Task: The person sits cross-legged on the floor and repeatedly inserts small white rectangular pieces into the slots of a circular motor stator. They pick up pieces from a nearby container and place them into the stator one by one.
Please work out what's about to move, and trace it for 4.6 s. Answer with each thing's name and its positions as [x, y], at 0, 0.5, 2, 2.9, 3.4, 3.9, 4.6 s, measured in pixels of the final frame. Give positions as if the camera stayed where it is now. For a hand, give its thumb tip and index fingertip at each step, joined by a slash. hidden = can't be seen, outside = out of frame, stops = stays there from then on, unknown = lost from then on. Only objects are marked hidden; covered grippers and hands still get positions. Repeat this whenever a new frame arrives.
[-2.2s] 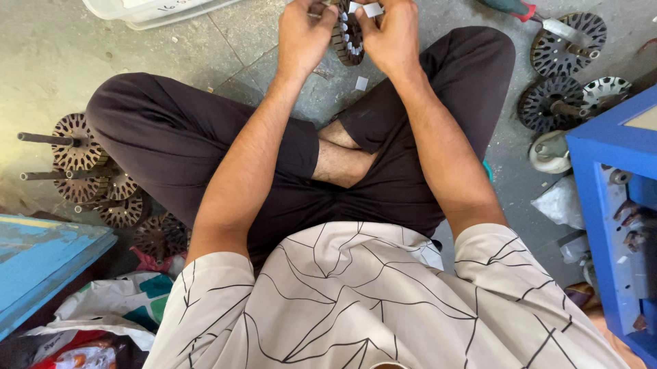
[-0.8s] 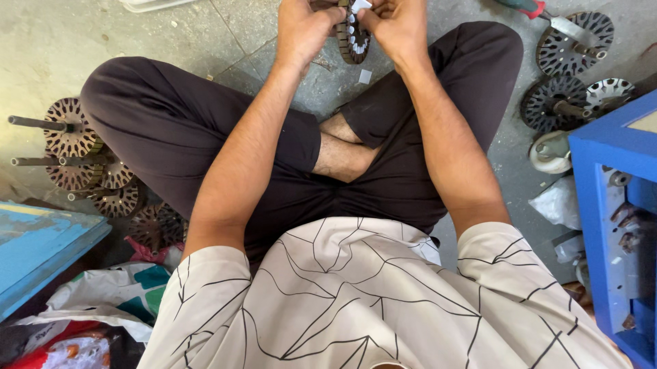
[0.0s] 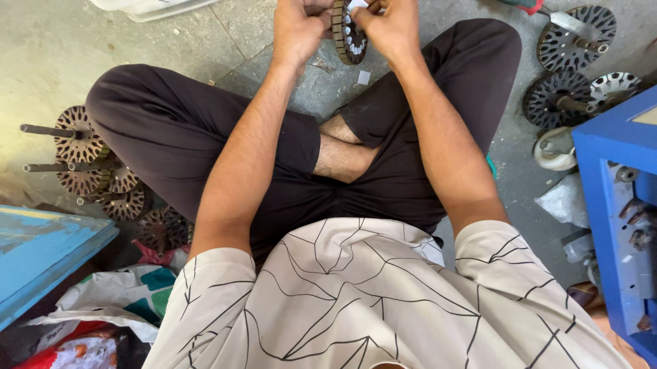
round slotted motor stator: [349, 33] [351, 34] [352, 28] [351, 19] stops
left hand: [332, 11]/[337, 1] [331, 19]/[336, 5] outside [360, 10]/outside [358, 11]/outside [359, 15]/outside outside
right hand: [353, 9]/[359, 9] [371, 1]/[382, 12] [375, 53]/[381, 38] unknown

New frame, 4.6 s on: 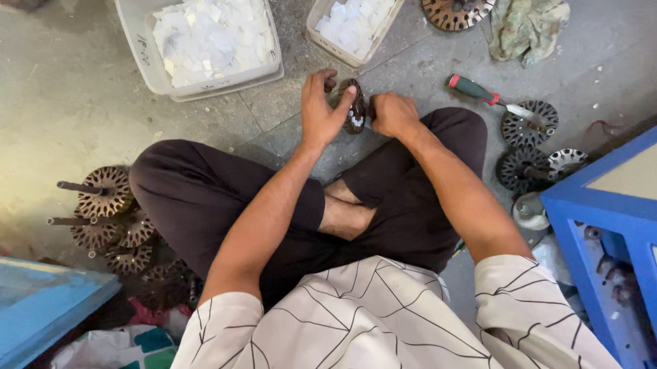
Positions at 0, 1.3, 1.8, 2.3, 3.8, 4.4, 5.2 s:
small white insulation piece: hidden [354, 86] [352, 97] [359, 91] [350, 99] hidden hidden
left hand: [351, 89]/[334, 72] [351, 87]/[349, 84] [349, 97]/[345, 97] [350, 99]/[344, 91] [333, 100]/[338, 99] [357, 108]/[358, 96] [342, 88]/[342, 84]
right hand: [378, 122]/[376, 113] [359, 86]/[363, 84] [354, 93]/[356, 84] [362, 93]/[364, 87] [356, 99]/[357, 94] [375, 72]/[354, 75] [352, 94]/[353, 89]

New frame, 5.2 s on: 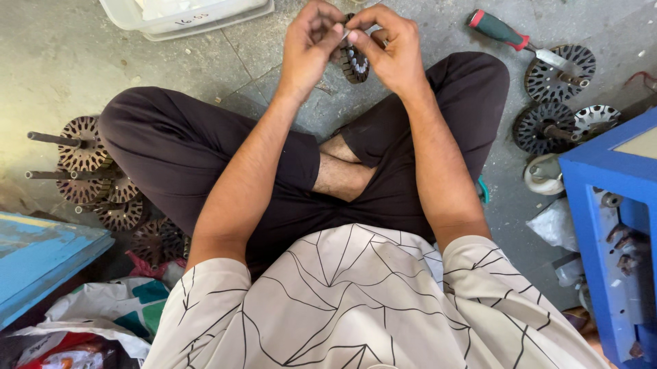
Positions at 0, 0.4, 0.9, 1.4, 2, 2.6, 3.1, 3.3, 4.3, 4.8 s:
small white insulation piece: [346, 31] [354, 24] [351, 38] [355, 35] [353, 43] hidden hidden hidden hidden hidden
left hand: [341, 25]/[342, 20] [350, 27]/[346, 26] [346, 41]/[341, 38] [343, 34]/[337, 21] [339, 34]/[338, 26] [334, 41]/[336, 19] [372, 64]/[368, 53] [373, 67]/[368, 57] [351, 25]/[347, 20] [348, 31]/[345, 29]
right hand: [352, 33]/[354, 26] [361, 24]/[367, 23] [357, 35]/[355, 24] [361, 37]/[363, 28] [357, 47]/[360, 30] [362, 24]/[361, 24] [388, 3]/[352, 16] [383, 7]/[349, 22] [360, 25]/[363, 16] [358, 27]/[365, 29]

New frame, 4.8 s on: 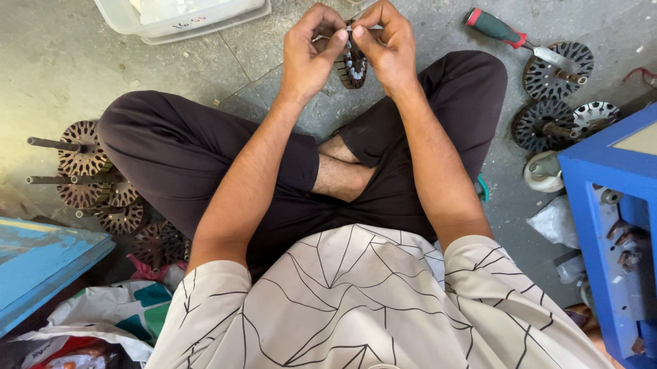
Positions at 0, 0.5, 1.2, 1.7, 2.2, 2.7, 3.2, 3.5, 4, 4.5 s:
round slotted motor stator: [352, 57] [352, 57] [346, 45] [345, 46] [349, 47] [347, 47] [352, 49] stops
small white insulation piece: [350, 29] [343, 40] [349, 33] [347, 39] [348, 38] [345, 43] hidden hidden hidden hidden
small white insulation piece: hidden hidden hidden hidden hidden hidden hidden hidden [334, 26] [349, 20]
left hand: [345, 32]/[341, 29] [338, 41]/[333, 38] [333, 35]/[332, 35] [329, 38]/[330, 33] [329, 41]/[328, 30] [331, 48]/[329, 30] [337, 41]/[340, 25] [362, 58]/[360, 49] [331, 17]/[334, 16] [347, 25]/[341, 13]
right hand: [355, 28]/[362, 29] [349, 38]/[348, 29] [354, 36]/[356, 25] [352, 37]/[351, 32] [356, 42]/[355, 24] [349, 40]/[350, 36] [361, 11]/[350, 21] [382, 0]/[349, 14] [349, 28]/[350, 19] [351, 25]/[355, 20]

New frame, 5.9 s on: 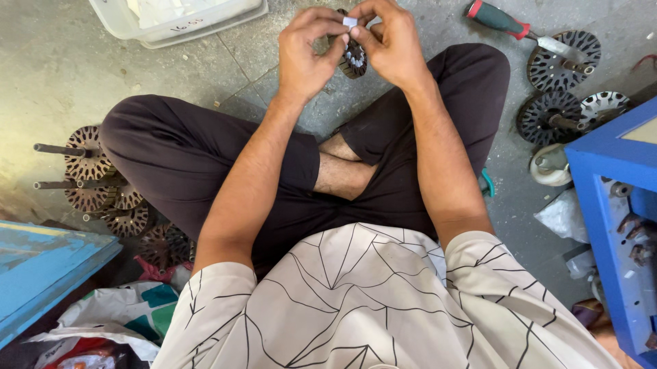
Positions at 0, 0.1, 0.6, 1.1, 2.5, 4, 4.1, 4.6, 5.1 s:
small white insulation piece: [350, 22] [355, 22] [345, 33] [345, 36] hidden hidden hidden hidden hidden
small white insulation piece: hidden hidden hidden hidden hidden [344, 21] [345, 26] [348, 28] [347, 35]
left hand: [340, 35]/[341, 25] [335, 31]/[333, 13] [331, 35]/[329, 21] [333, 37]/[328, 23] [326, 35]/[329, 16] [340, 25]/[337, 27] [339, 29]/[335, 30] [340, 39]/[336, 33] [338, 32]/[335, 38]
right hand: [355, 31]/[355, 19] [360, 28]/[359, 14] [352, 33]/[353, 27] [353, 33]/[354, 29] outside/[359, 17] [351, 20]/[358, 22] [348, 23]/[356, 26] [355, 30]/[352, 18] [356, 33]/[356, 28]

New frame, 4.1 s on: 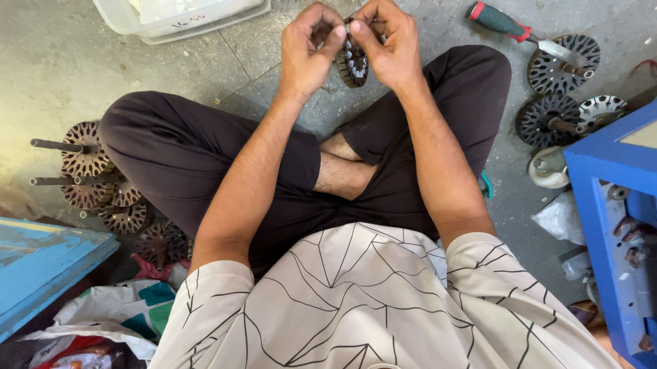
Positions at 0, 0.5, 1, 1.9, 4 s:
round slotted motor stator: [353, 56] [353, 56] [351, 57] [343, 46] hidden
left hand: [342, 28]/[338, 30] [343, 38]/[339, 32] [340, 31]/[338, 37] [334, 31]/[333, 33] [361, 112]/[357, 95]
right hand: [352, 22]/[360, 26] [358, 30]/[356, 18] [358, 33]/[359, 28] [354, 41]/[352, 30] unknown

